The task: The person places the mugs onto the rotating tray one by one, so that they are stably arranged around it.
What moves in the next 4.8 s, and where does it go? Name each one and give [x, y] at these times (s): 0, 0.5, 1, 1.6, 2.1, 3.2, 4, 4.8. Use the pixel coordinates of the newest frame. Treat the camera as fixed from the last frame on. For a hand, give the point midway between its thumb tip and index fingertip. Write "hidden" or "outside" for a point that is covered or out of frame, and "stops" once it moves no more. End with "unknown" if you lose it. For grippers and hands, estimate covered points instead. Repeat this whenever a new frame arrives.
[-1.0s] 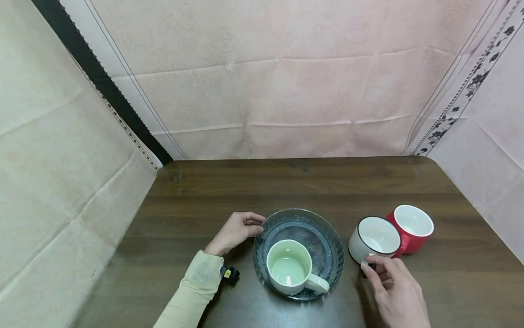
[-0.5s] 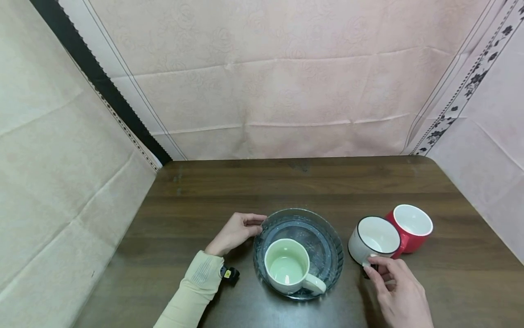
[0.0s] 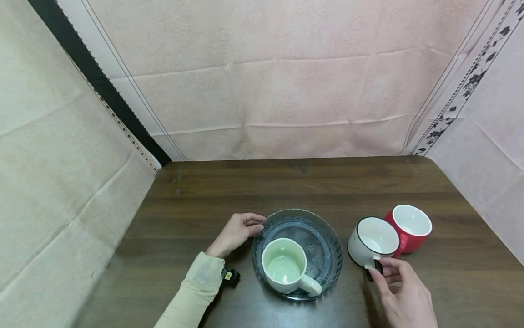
right hand: [374, 265] [384, 265] [389, 264] [386, 264] [387, 264] [390, 263] [396, 263] [399, 260]

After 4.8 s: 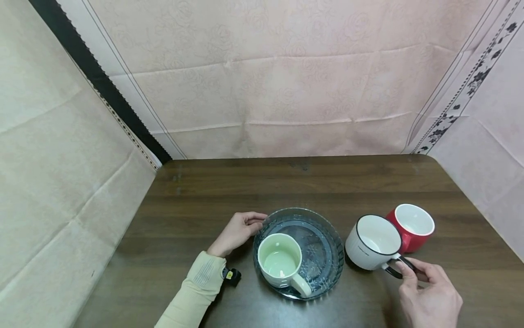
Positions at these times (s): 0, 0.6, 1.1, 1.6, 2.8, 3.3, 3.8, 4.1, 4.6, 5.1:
white mug with black rim and handle: [373, 241] [372, 241] [372, 240] [371, 240] [369, 237] [367, 236] [365, 237] [364, 236] stops
right hand: [402, 260] [399, 259] [401, 258] [401, 257] [399, 253] [397, 252] [395, 251] [394, 251] stops

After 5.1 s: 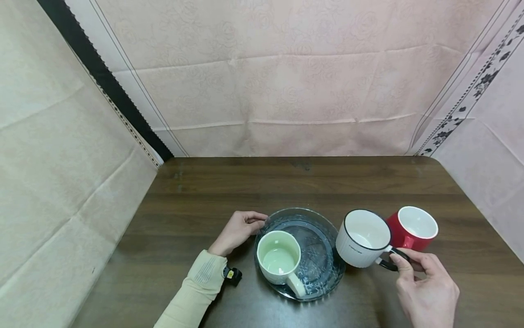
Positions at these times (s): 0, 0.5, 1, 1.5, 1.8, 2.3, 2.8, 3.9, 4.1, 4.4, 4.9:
white mug with black rim and handle: [363, 237] [362, 237] [359, 237] [360, 236] [359, 236] [359, 236] [357, 235] [355, 234] stops
right hand: [394, 252] [392, 250] [391, 249] [390, 249] [390, 249] [389, 249] [388, 248] [385, 245] stops

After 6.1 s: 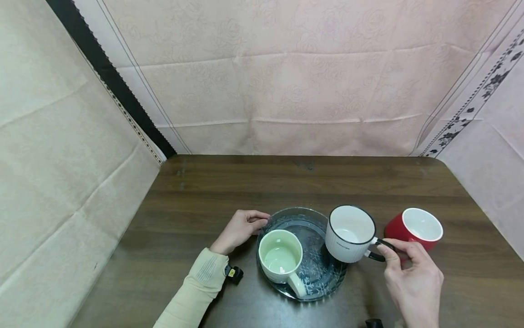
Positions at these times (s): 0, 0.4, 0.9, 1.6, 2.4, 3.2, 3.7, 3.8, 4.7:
white mug with black rim and handle: [350, 233] [348, 233] [344, 233] [341, 232] [339, 233] [336, 232] [333, 232] stops
right hand: [381, 243] [378, 242] [375, 241] [372, 240] [369, 240] [364, 239] [362, 238] stops

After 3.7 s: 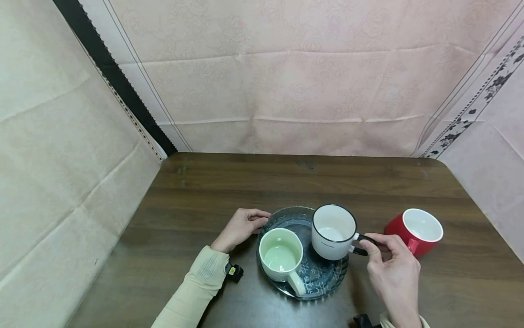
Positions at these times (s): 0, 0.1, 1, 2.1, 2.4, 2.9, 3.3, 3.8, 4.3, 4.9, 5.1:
white mug with black rim and handle: [334, 231] [333, 231] [332, 230] [326, 230] [325, 229] [321, 228] [318, 227] [316, 226] [314, 226] stops
right hand: [362, 238] [362, 238] [360, 237] [353, 236] [352, 236] [349, 234] [346, 233] [343, 231] [341, 230] [338, 230] [336, 230]

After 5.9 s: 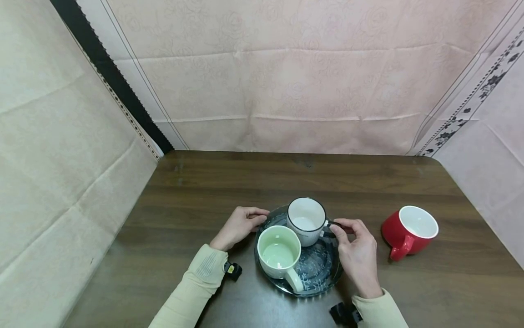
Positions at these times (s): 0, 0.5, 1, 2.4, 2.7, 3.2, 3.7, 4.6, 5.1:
right hand: [331, 225] [327, 223] [329, 223] [327, 220] [327, 220] [341, 220] [430, 228] [422, 247] [420, 247]

